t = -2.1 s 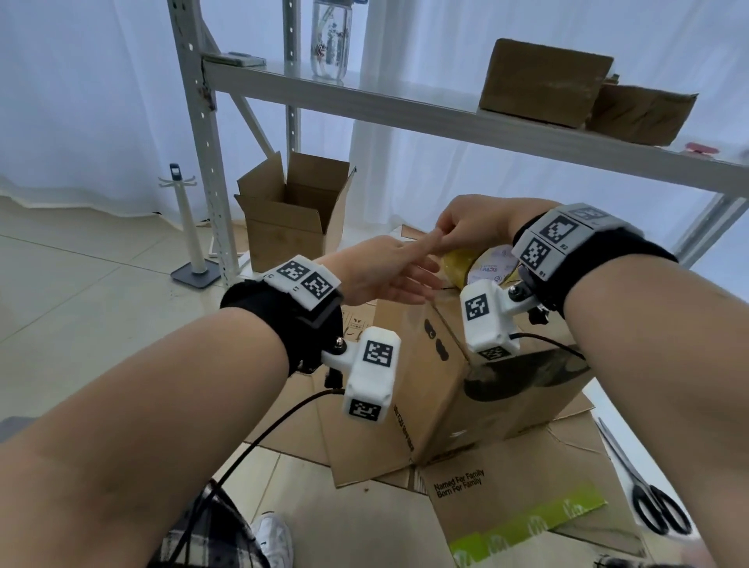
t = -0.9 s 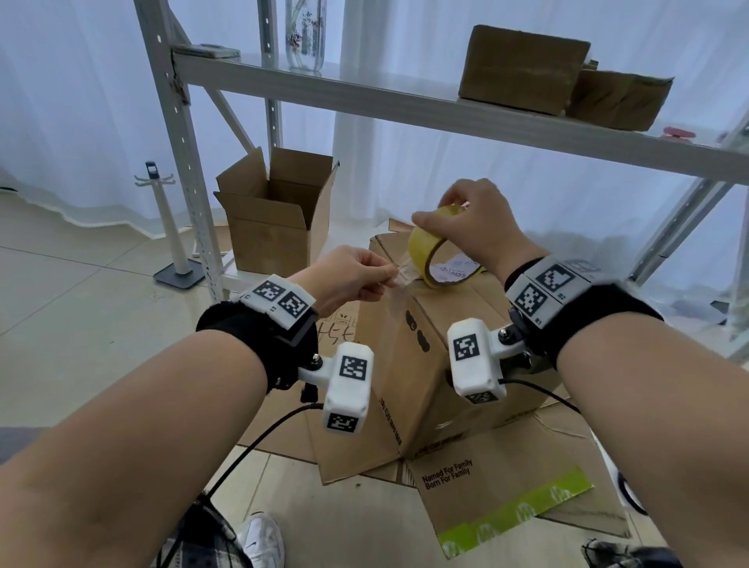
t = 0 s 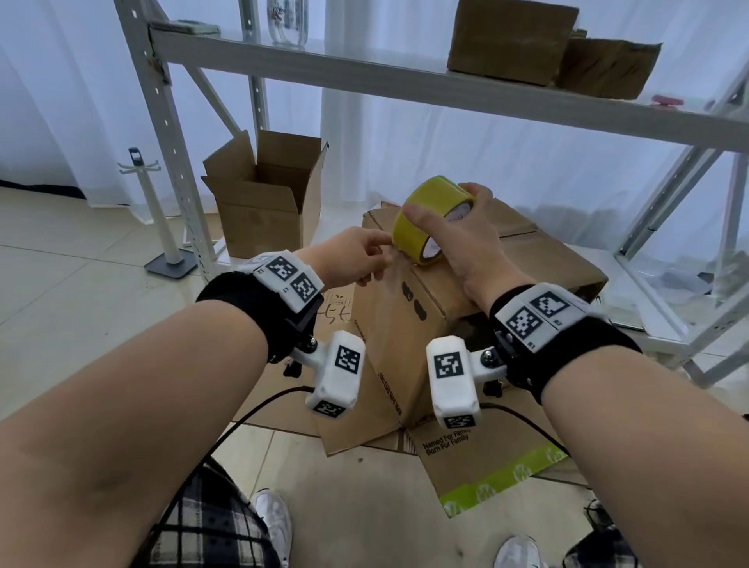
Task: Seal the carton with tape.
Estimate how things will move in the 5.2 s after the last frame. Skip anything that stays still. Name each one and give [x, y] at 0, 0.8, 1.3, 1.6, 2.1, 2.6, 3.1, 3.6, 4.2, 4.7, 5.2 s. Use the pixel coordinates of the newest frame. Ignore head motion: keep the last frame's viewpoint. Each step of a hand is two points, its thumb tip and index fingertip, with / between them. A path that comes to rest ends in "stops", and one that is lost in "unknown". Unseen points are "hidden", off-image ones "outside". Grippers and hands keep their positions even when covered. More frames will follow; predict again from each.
yellow tape roll: [433, 219] [421, 215] [397, 219] [409, 220] [417, 217] [412, 219] [414, 217] [418, 217] [433, 207] [450, 234] [461, 229]
large printed cardboard carton: [459, 314] [459, 314] [459, 314] [459, 314] [459, 314] [459, 314] [459, 314] [459, 314] [467, 311] [477, 324] [478, 329]
left hand: [391, 253]/[403, 239] [390, 260]/[386, 266] [383, 273]/[375, 283] [379, 279]/[367, 288] [374, 280]/[361, 293] [392, 284]/[383, 295] [373, 252]/[378, 270] [380, 277]/[389, 294] [409, 204]/[389, 199] [404, 235]/[426, 229] [421, 288]/[420, 243]
right hand: [407, 208]/[459, 184] [386, 220]/[451, 179] [371, 232]/[430, 172] [387, 223]/[439, 176] [391, 222]/[448, 176] [388, 225]/[440, 177] [388, 222]/[443, 179] [397, 209]/[445, 183] [404, 227]/[461, 172] [421, 238]/[474, 201] [427, 236]/[486, 194]

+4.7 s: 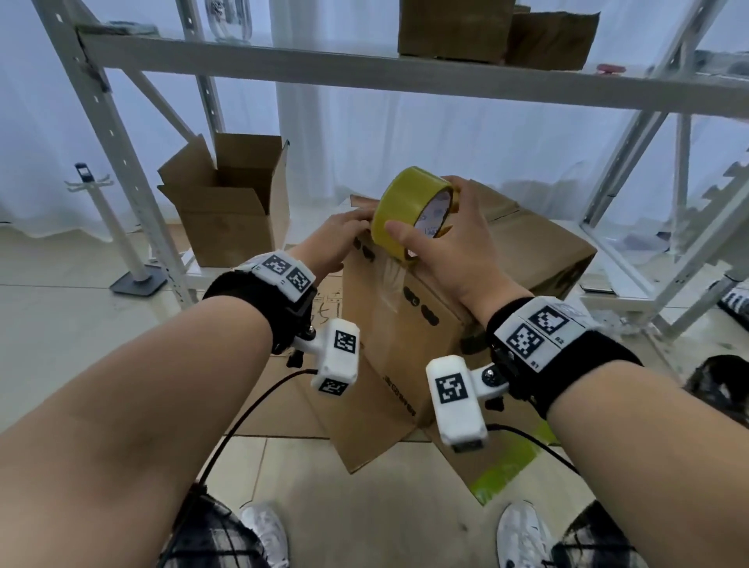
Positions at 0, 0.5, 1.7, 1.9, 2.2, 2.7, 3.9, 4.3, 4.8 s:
yellow tape roll: [412, 213] [422, 207] [469, 193] [469, 192] [470, 195] [470, 196] [402, 175] [402, 175] [397, 181]
left hand: [371, 222]/[392, 214] [394, 273]/[389, 230] [405, 247]/[389, 229] [414, 240]/[390, 229] [420, 245]/[385, 224] [424, 245]/[379, 210] [367, 211]/[364, 213] [381, 219]/[371, 203] [381, 229]/[370, 204]
right hand: [386, 222]/[435, 181] [392, 220]/[446, 173] [436, 222]/[482, 160] [437, 221]/[483, 160] [440, 227]/[481, 166] [435, 210]/[488, 165] [452, 218]/[451, 237] [457, 205]/[461, 241] [363, 140]/[403, 128]

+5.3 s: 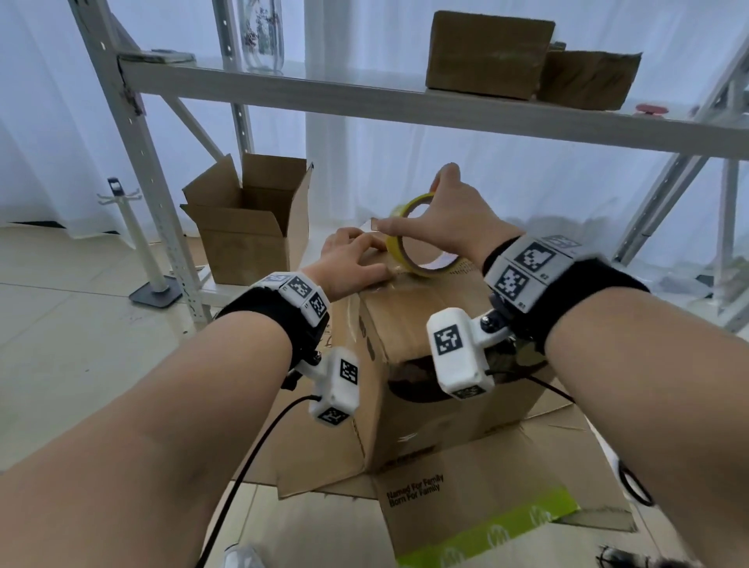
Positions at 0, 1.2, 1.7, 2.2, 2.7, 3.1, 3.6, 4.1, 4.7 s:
yellow tape roll: [426, 235] [481, 234] [487, 235] [496, 237] [510, 240] [499, 235] [499, 235] [431, 248] [495, 246]
large printed cardboard carton: [447, 357] [447, 357] [447, 357] [447, 357] [447, 357] [457, 345] [428, 350] stops
left hand: [391, 273]/[385, 247] [420, 271]/[394, 241] [438, 301]/[404, 252] [446, 294]/[400, 249] [452, 289]/[411, 247] [418, 290]/[385, 255] [420, 290]/[382, 251] [419, 297]/[381, 270] [415, 288]/[380, 259]
right hand: [377, 222]/[430, 190] [442, 250]/[499, 203] [441, 254]/[498, 199] [443, 261]/[500, 205] [451, 232]/[502, 210] [507, 222]/[524, 249] [460, 277]/[493, 264] [365, 238]/[399, 205] [436, 229]/[451, 212]

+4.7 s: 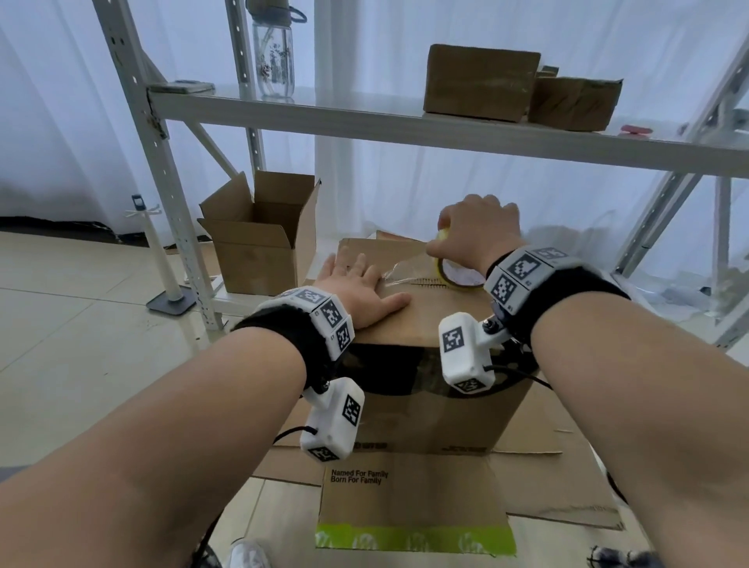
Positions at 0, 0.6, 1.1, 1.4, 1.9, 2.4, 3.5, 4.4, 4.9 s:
yellow tape roll: [467, 255] [474, 254] [480, 249] [459, 257] [459, 257] [459, 257] [459, 257] [426, 273] [470, 292]
large printed cardboard carton: [420, 354] [420, 354] [420, 354] [423, 346] [398, 359] [391, 362] stops
left hand: [408, 294]/[378, 268] [458, 307]/[415, 265] [414, 299]/[371, 260] [405, 290]/[372, 256] [392, 309]/[353, 266] [383, 292]/[365, 262] [386, 293]/[380, 270] [398, 298]/[385, 271] [405, 309]/[386, 271]
right hand: [427, 242]/[441, 226] [438, 229]/[465, 214] [452, 237]/[489, 228] [480, 260]/[485, 258] [446, 279]/[450, 280] [449, 283]/[468, 224] [481, 219]/[459, 256] [385, 241]/[398, 242] [427, 268]/[449, 269]

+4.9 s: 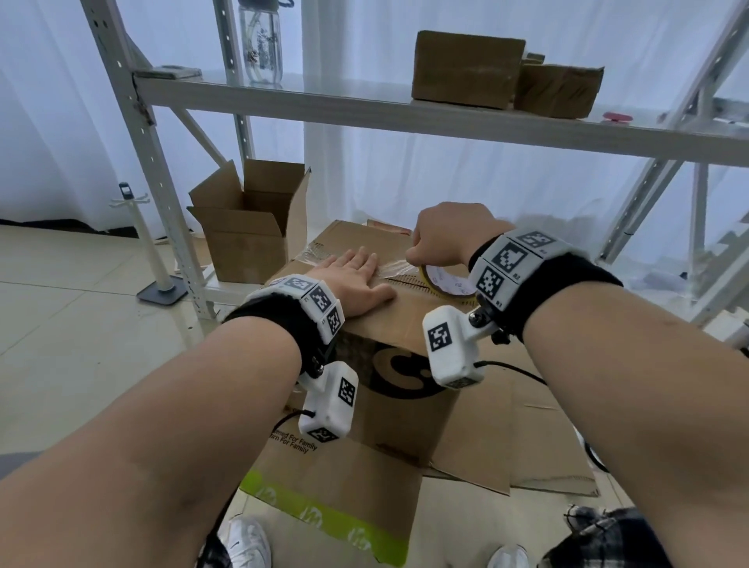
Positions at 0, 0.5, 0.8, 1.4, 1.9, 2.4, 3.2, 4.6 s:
yellow tape roll: [453, 267] [449, 265] [454, 263] [468, 266] [519, 299] [524, 304] [526, 304] [422, 318]
large printed cardboard carton: [377, 345] [377, 345] [377, 345] [377, 345] [377, 345] [377, 345] [377, 345] [409, 326]
left hand: [394, 289]/[376, 254] [412, 291]/[397, 259] [374, 272]/[339, 241] [425, 298]/[401, 258] [422, 300]/[402, 262] [434, 302]/[408, 262] [486, 325]/[455, 269] [446, 320]/[474, 285]
right hand: [414, 249]/[434, 249] [410, 241]/[421, 249] [416, 239]/[424, 245] [430, 238]/[445, 245] [483, 271]/[477, 262] [486, 278]/[492, 275] [489, 272]/[487, 277] [469, 292]/[484, 279]

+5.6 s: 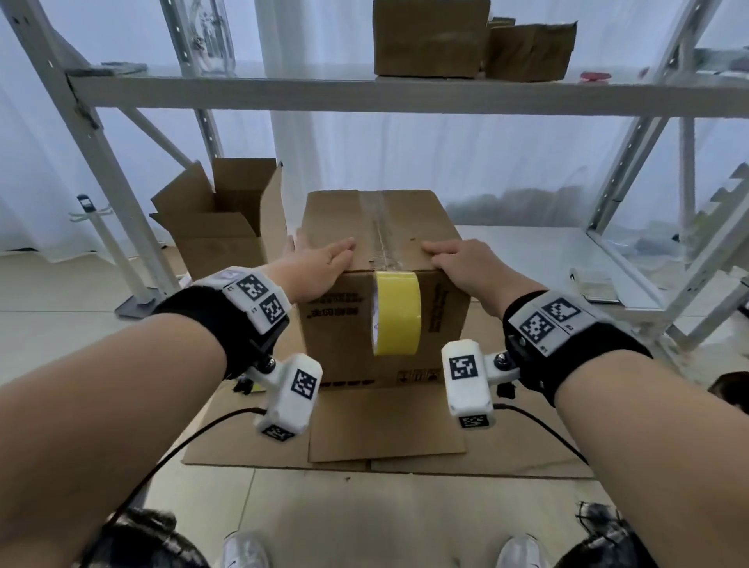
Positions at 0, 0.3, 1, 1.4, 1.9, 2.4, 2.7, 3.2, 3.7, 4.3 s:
yellow tape roll: [397, 313] [397, 313] [397, 313] [402, 319] [409, 349] [401, 358] [396, 358] [399, 351] stops
large printed cardboard carton: [382, 293] [382, 293] [382, 293] [382, 293] [382, 293] [382, 293] [382, 293] [382, 293] [379, 289] [393, 258]
left hand: [350, 249]/[350, 236] [368, 250]/[378, 229] [386, 251]/[397, 246] [390, 259]/[400, 249] [399, 274]/[403, 250] [400, 280]/[404, 246] [403, 282]/[401, 239] [404, 288]/[403, 235] [403, 276]/[419, 246] [389, 257]/[366, 211]
right hand: [438, 261]/[414, 244] [435, 260]/[408, 244] [402, 265]/[409, 295] [380, 276]/[393, 288] [386, 307]/[397, 322] [385, 308]/[400, 330] [377, 310]/[393, 332] [383, 302]/[403, 335] [411, 248]/[404, 236] [423, 217]/[445, 210]

